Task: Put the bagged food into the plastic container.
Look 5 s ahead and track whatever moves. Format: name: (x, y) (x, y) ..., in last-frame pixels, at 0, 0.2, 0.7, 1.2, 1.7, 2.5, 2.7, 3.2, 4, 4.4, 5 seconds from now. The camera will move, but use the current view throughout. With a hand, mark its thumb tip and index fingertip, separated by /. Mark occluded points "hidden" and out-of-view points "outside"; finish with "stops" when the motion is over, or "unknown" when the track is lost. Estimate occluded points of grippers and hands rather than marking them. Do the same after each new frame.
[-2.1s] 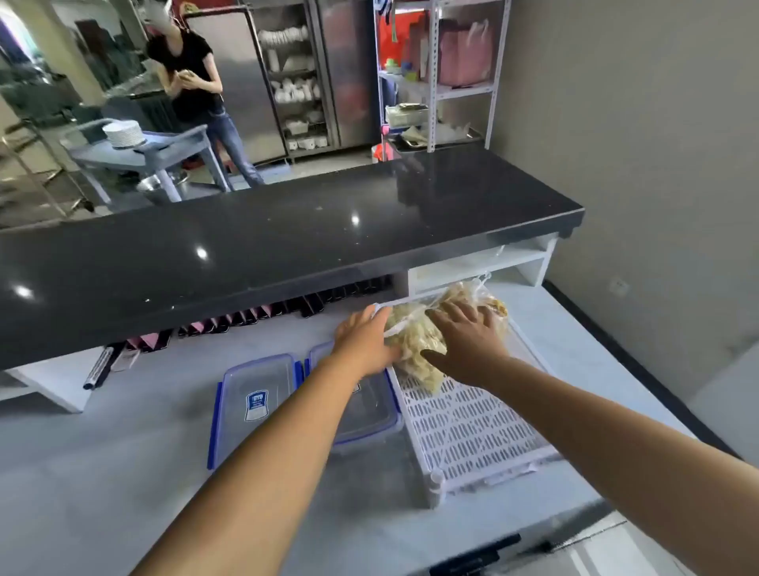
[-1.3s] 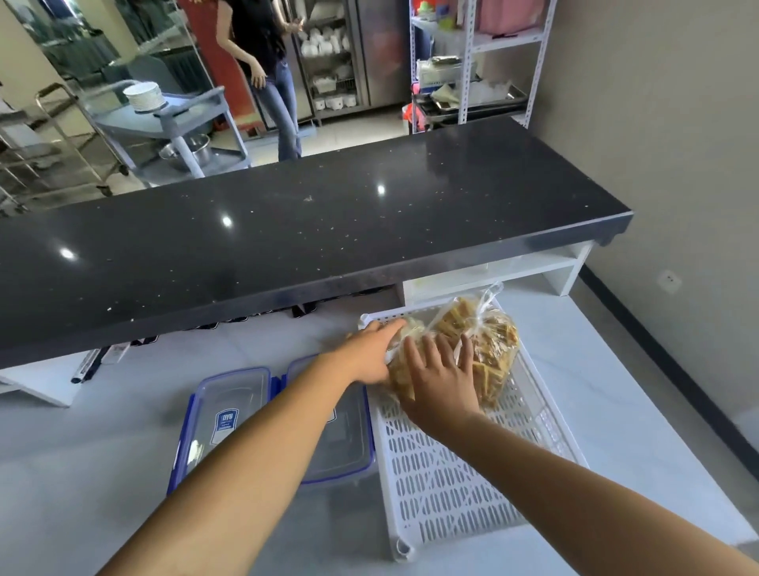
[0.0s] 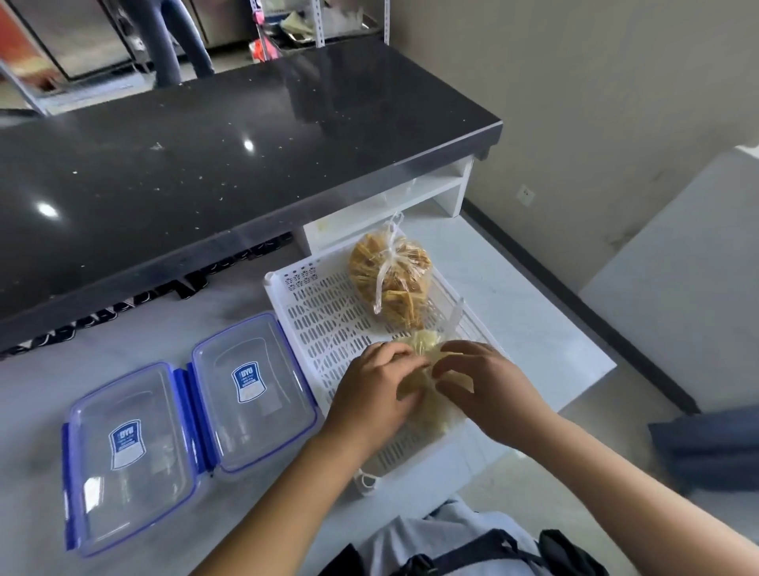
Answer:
clear bag of pale round snacks: (429, 382) (432, 385) (429, 376) (418, 390) (420, 385) (407, 390) (406, 397) (404, 408) (396, 435) (430, 394) (419, 390)
left hand: (421, 387)/(430, 357) (426, 379)/(430, 365) (386, 369)/(396, 352) (397, 383)/(393, 352) (379, 373)/(385, 369) (296, 352)/(311, 325) (300, 362)/(327, 327) (305, 367)/(350, 320) (277, 433)/(343, 325) (305, 385)/(344, 346) (372, 264)/(387, 243)
right hand: (438, 382)/(428, 379) (439, 383)/(433, 382) (473, 338)/(466, 335) (439, 383)/(429, 352) (463, 337)/(458, 339) (497, 312)/(494, 321) (510, 370)/(508, 373) (538, 305)/(522, 291) (592, 232)/(502, 230) (599, 249)/(516, 271) (405, 273)/(404, 250)

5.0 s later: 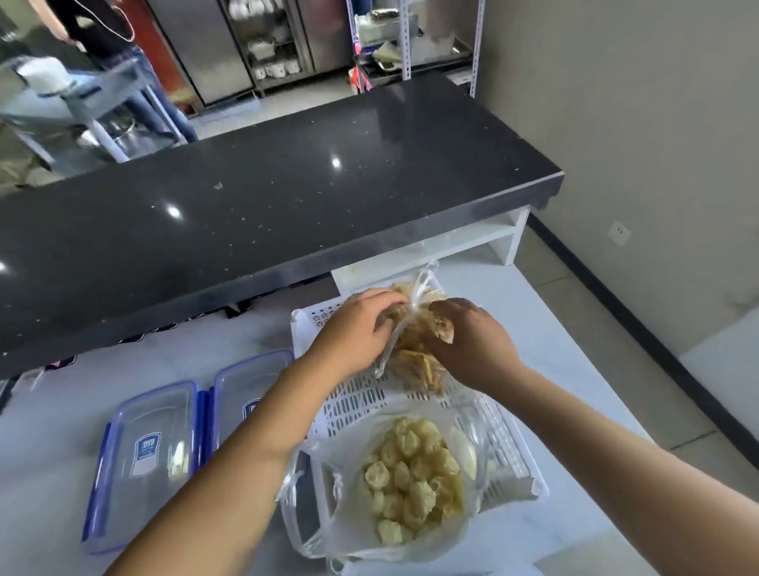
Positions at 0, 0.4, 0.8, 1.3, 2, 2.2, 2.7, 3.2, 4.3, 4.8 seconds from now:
clear bag of golden snack sticks: (415, 335) (417, 338) (408, 360) (403, 358) (403, 347) (404, 348) (396, 343) (395, 327) (406, 309) (406, 309)
left hand: (386, 319)/(407, 298) (410, 307)/(420, 305) (376, 337)/(380, 333) (355, 355)/(343, 330) (315, 325)/(327, 324) (307, 322)/(325, 337) (276, 269)/(322, 262) (285, 255)/(315, 243) (134, 511)/(108, 458) (123, 523)/(119, 464)
right hand: (417, 336)/(426, 307) (430, 324)/(423, 319) (431, 324)/(427, 323) (428, 326)/(418, 307) (434, 284)/(437, 296) (446, 248)/(436, 253) (464, 199)/(420, 199) (473, 182)/(433, 196) (168, 502)/(155, 448) (116, 548)/(146, 467)

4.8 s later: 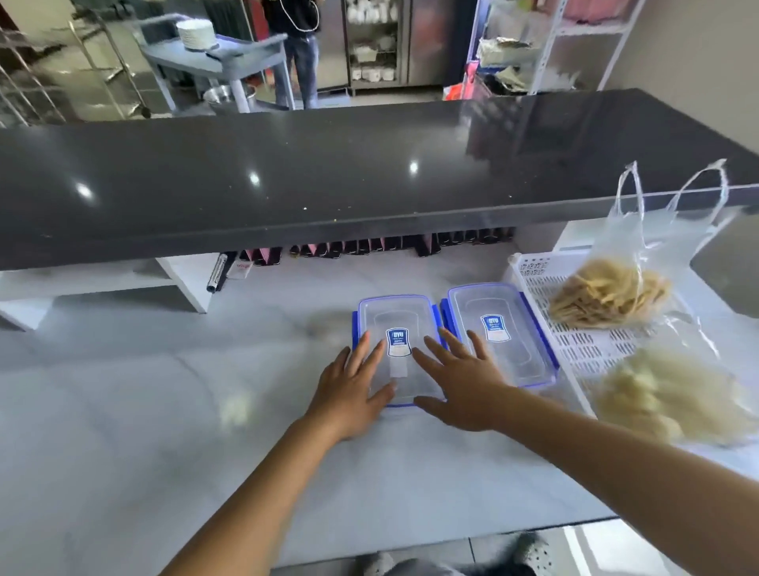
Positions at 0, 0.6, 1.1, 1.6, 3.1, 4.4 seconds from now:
clear plastic container with blue latches: (398, 356) (382, 449) (386, 453) (388, 450) (351, 371) (351, 371)
clear lid with blue rim and label: (398, 346) (379, 437) (382, 441) (381, 440) (347, 353) (56, 413)
left hand: (394, 383)/(381, 338) (365, 493)/(350, 419) (332, 471)/(328, 428) (321, 472)/(322, 430) (342, 436)/(317, 358) (65, 491)/(71, 411)
right hand: (411, 394)/(413, 344) (413, 478)/(419, 428) (439, 472)/(435, 443) (449, 473)/(438, 444) (361, 438)/(367, 362) (109, 488)/(122, 423)

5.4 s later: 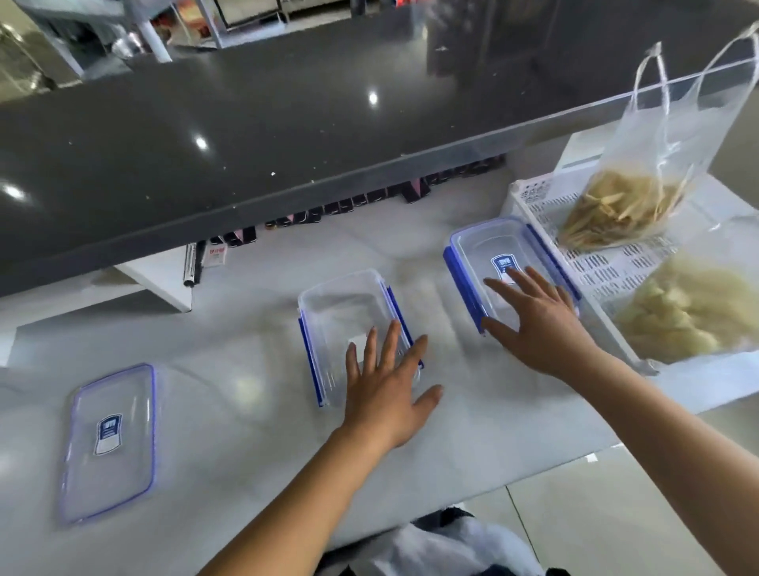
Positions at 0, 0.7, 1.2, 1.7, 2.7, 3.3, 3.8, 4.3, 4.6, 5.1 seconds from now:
clear plastic container with blue latches: (356, 336) (291, 352) (287, 358) stops
clear plastic container with blue latches: (508, 277) (484, 334) (476, 394) (472, 405) (456, 300) stops
clear lid with blue rim and label: (506, 268) (485, 323) (476, 387) (473, 396) (476, 391) (467, 296) (424, 281) (111, 427) (114, 437) (91, 438)
left hand: (438, 382)/(421, 330) (361, 392)/(350, 348) (429, 426)/(410, 372) (428, 427)/(417, 374) (467, 482)/(450, 387) (479, 369)/(443, 298) (441, 360)/(396, 282) (127, 534)/(75, 442) (107, 526)/(86, 450) (83, 534)/(40, 472)
right hand: (482, 319)/(487, 275) (429, 377)/(450, 311) (534, 395)/(529, 368) (536, 422)/(528, 394) (484, 486)/(495, 394) (493, 361)/(490, 285) (459, 363)/(456, 278) (147, 510)/(121, 431) (136, 510)/(127, 440) (133, 526)/(136, 461)

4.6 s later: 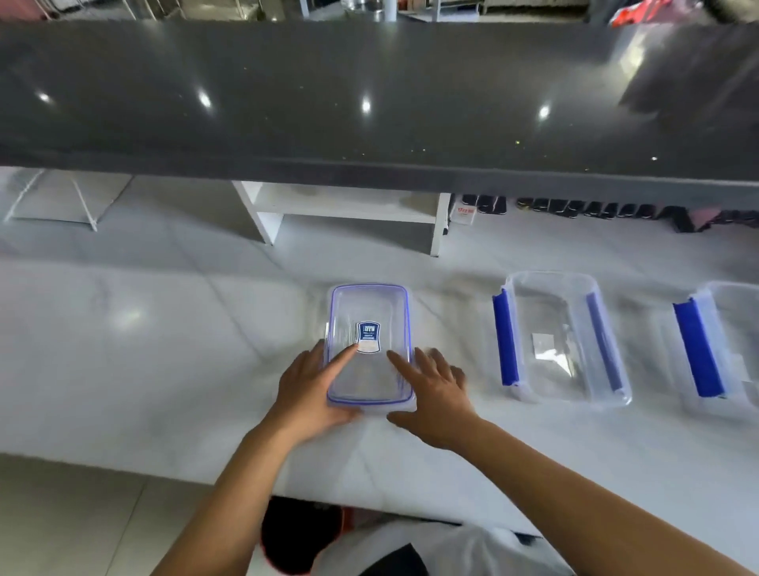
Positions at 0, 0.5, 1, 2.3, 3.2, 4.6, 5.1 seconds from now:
clear lid with blue rim and label: (369, 341) (349, 333) (349, 333) (349, 333) (349, 333) hidden hidden
left hand: (367, 415)/(356, 341) (338, 411)/(320, 344) (523, 547)/(531, 456) outside unknown
right hand: (387, 413)/(389, 349) (392, 425)/(398, 371) (565, 536)/(578, 476) outside outside outside outside

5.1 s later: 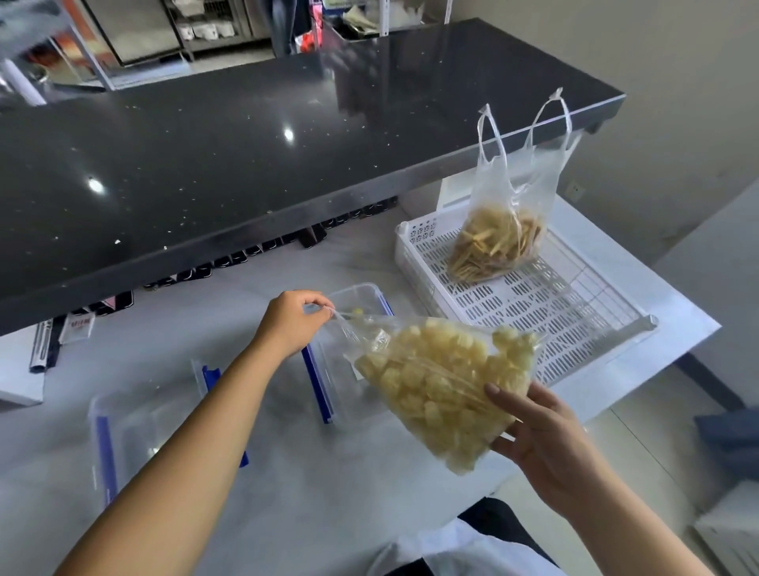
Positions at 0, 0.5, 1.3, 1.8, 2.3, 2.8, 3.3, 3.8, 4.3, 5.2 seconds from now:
clear bag of pale round snacks: (447, 382) (457, 366) (441, 355) (436, 341) (434, 337) (433, 336) (431, 341) (436, 339) (421, 372) (361, 355)
clear plastic container with blue latches: (352, 354) (352, 354) (352, 354) (352, 354) (352, 354) (352, 354) (359, 376) (360, 375) (350, 377) (333, 400)
left hand: (330, 312)/(336, 313) (316, 336)/(319, 340) (333, 353)/(335, 352) (329, 362)/(333, 354) (341, 379)/(342, 364) (338, 379)/(336, 372) (350, 384)/(332, 348) (373, 405)/(331, 342) (321, 414)/(311, 356) (325, 399)/(303, 363)
right hand: (489, 394)/(481, 372) (518, 361)/(497, 343) (501, 333)/(494, 321) (501, 314)/(492, 301) (486, 315)/(479, 297) (483, 310)/(474, 293) (470, 312)/(465, 293) (459, 312)/(454, 292) (446, 338)/(436, 329) (376, 318)/(372, 334)

